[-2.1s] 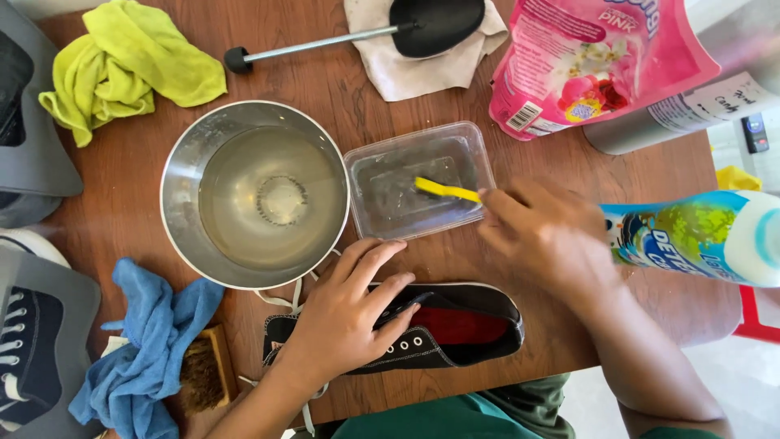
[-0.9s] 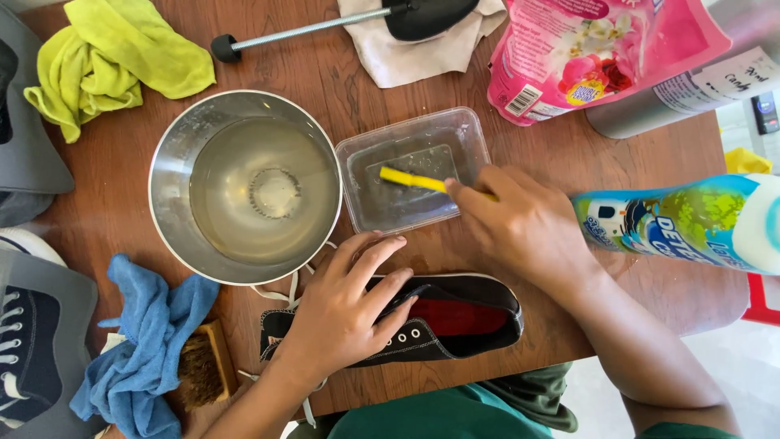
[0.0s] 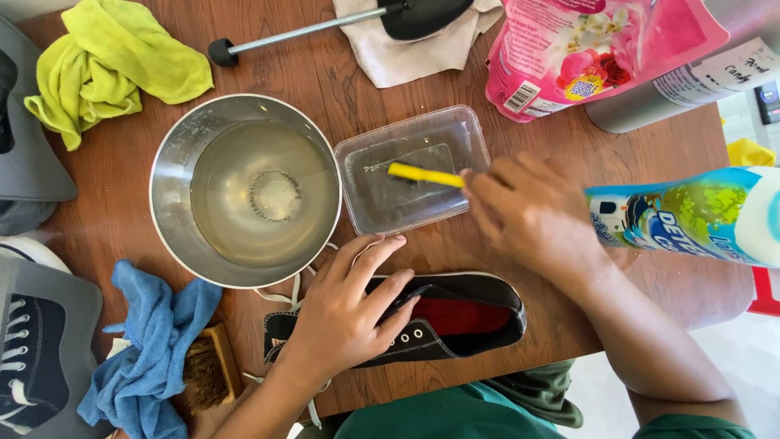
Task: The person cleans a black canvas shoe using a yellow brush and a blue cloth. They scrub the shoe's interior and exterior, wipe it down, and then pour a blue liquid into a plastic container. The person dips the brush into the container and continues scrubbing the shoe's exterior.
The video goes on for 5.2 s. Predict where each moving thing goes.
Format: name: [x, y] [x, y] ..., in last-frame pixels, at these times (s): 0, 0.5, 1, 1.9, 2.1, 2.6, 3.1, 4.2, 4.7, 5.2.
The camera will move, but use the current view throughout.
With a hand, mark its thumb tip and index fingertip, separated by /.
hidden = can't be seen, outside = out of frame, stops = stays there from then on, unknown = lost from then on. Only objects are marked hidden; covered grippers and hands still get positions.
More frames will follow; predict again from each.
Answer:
yellow scrub brush: [457, 180] [482, 180] [481, 192] [467, 199] [471, 193] [471, 188] [469, 185] [494, 170] [514, 191] [517, 281]
black canvas shoe with red lining: [394, 320] [394, 320] [394, 320] [394, 320] [394, 320] [394, 320] [394, 320] [391, 323] [395, 300] [402, 300]
left hand: [416, 290]/[405, 275] [413, 291]/[400, 273] [412, 291]/[400, 271] [414, 290]/[403, 271] [416, 290]/[404, 270] [413, 292]/[399, 272] [413, 293]/[401, 274] [429, 349]/[405, 331] [391, 289]/[384, 283] [393, 275]/[387, 278]
right hand: [468, 186]/[475, 185] [491, 178]/[503, 198] [494, 196]/[504, 204] [462, 203]/[480, 200] [474, 195]/[491, 186] [483, 191]/[493, 189] [484, 184]/[487, 188] [502, 172]/[510, 163] [526, 193]/[538, 192] [519, 243]/[568, 265]

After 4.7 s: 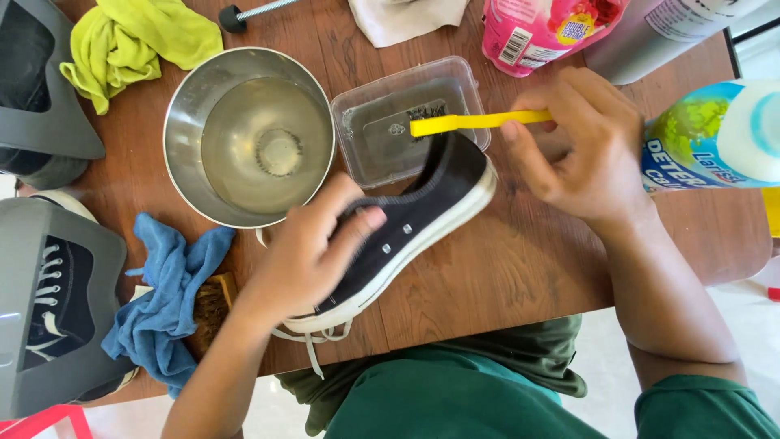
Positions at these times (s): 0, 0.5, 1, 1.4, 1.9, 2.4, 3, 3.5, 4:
yellow scrub brush: [497, 119] [500, 207] [467, 229] [489, 201] [452, 232] [457, 229] [423, 254] [460, 230] [470, 221]
left hand: [380, 217]/[376, 217] [385, 211]/[382, 220] [392, 217]/[387, 234] [390, 212]/[386, 235] [393, 214]/[390, 245] [395, 216]/[375, 247] [399, 216]/[382, 246] [400, 221]/[386, 249] [394, 212]/[367, 239]
right hand: [507, 118]/[523, 121] [499, 164]/[552, 191] [489, 188]/[523, 219] [493, 165]/[541, 199] [464, 195]/[502, 226] [477, 184]/[505, 208] [432, 226]/[473, 243] [455, 220]/[510, 228] [473, 200]/[514, 225]

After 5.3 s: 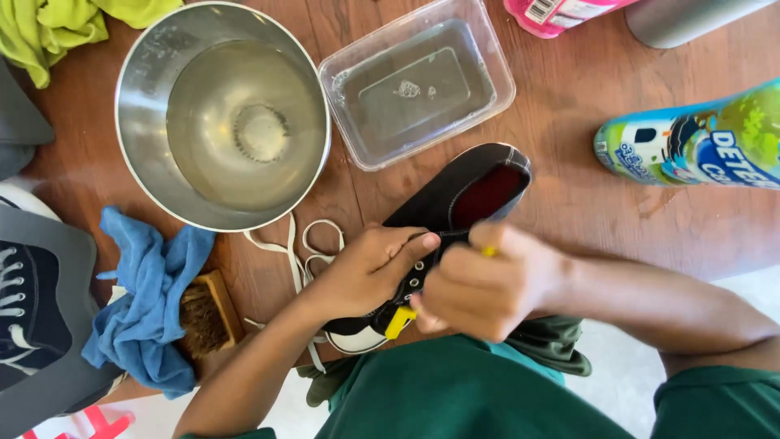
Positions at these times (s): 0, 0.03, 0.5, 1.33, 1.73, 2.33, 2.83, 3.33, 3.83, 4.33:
yellow scrub brush: [429, 296] [433, 284] [477, 252] [497, 259] [495, 262] [503, 256] [548, 164] [504, 72] [499, 83] [500, 92]
black canvas shoe with red lining: [427, 244] [428, 245] [423, 243] [421, 246] [416, 247] [416, 252] [422, 264] [415, 250] [423, 237] [424, 233]
left hand: [434, 237]/[397, 267] [433, 236]/[397, 266] [424, 227]/[389, 264] [422, 229]/[385, 262] [413, 225]/[375, 257] [417, 240]/[387, 270] [445, 275]/[420, 279] [447, 248]/[422, 198] [449, 251]/[421, 201] [444, 254]/[423, 196]
right hand: [416, 301]/[466, 298] [430, 281]/[483, 288] [489, 221]/[542, 246] [504, 251]/[551, 255] [510, 240]/[559, 259] [505, 234]/[552, 247] [569, 181]/[554, 152] [531, 98]/[531, 73] [527, 88]/[519, 75] [524, 95]/[524, 81]

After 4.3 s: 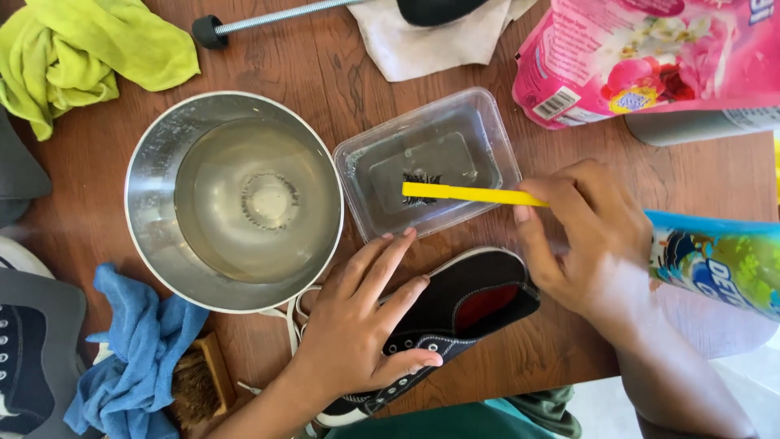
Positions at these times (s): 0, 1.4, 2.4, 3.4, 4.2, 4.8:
yellow scrub brush: [502, 196] [545, 307] [495, 377] [522, 342] [490, 405] [511, 371]
black canvas shoe with red lining: [424, 329] [413, 382] [406, 389] [412, 382] stops
left hand: [444, 360]/[423, 285] [438, 382]/[427, 372] [424, 337]/[389, 355] [428, 328]/[400, 352] [434, 340]/[404, 358] [439, 339]/[405, 355]
right hand: [525, 204]/[525, 188] [564, 298]/[568, 314] [508, 334]/[527, 369] [549, 323]/[556, 369] [508, 366]/[520, 392] [520, 352]/[531, 367]

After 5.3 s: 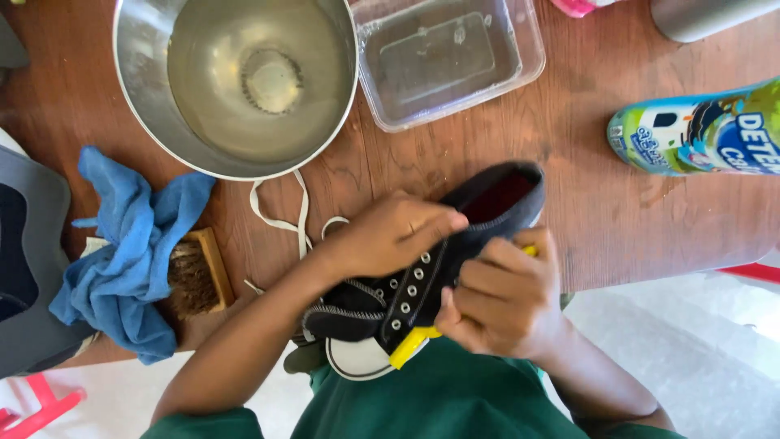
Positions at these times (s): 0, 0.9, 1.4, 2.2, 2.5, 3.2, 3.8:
yellow scrub brush: [448, 320] [503, 216] [458, 250] [518, 237] [527, 245] [503, 302] [494, 306]
black canvas shoe with red lining: [430, 271] [420, 264] [423, 260] [429, 265] [429, 265] [439, 265] [448, 270]
left hand: [460, 213]/[433, 247] [447, 198]/[410, 233] [444, 197]/[411, 236] [446, 203]/[413, 248] [449, 208]/[417, 250] [456, 213]/[413, 250] [460, 288]/[479, 263]
right hand: [457, 283]/[487, 308] [507, 174]/[529, 219] [477, 204]/[503, 239] [586, 166]/[600, 219] [565, 217]/[544, 249] [537, 288]/[488, 293] [499, 325]/[478, 307]

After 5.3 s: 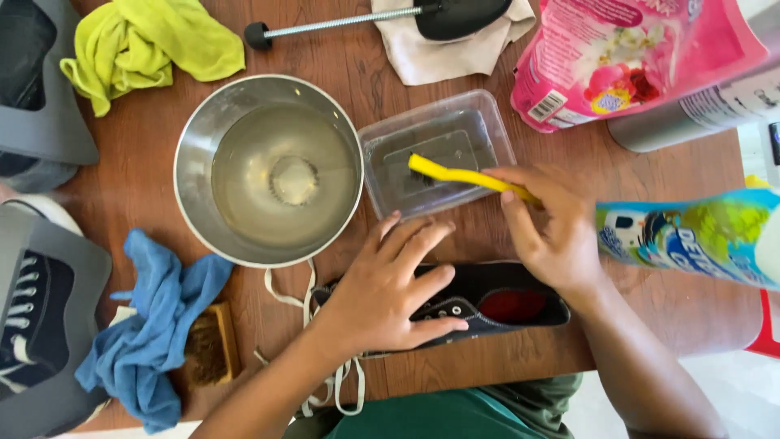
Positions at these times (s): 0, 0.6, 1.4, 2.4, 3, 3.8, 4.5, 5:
yellow scrub brush: [490, 183] [493, 180] [508, 175] [510, 177] [530, 177] [592, 326] [516, 331] [526, 334]
black canvas shoe with red lining: [439, 307] [439, 290] [439, 290] [441, 298] [432, 320] [437, 307] [440, 294] [435, 299]
left hand: [467, 320]/[442, 278] [462, 306]/[435, 274] [465, 303]/[435, 272] [461, 305]/[459, 289] [459, 327]/[460, 313] [475, 315]/[425, 326] [472, 290]/[429, 317] [471, 287]/[435, 330]
right hand: [509, 189]/[491, 173] [498, 183]/[505, 179] [522, 178]/[521, 173] [532, 184]/[520, 172] [545, 194]/[539, 177] [604, 336]/[608, 320] [489, 303]/[547, 323] [496, 313]/[511, 341]

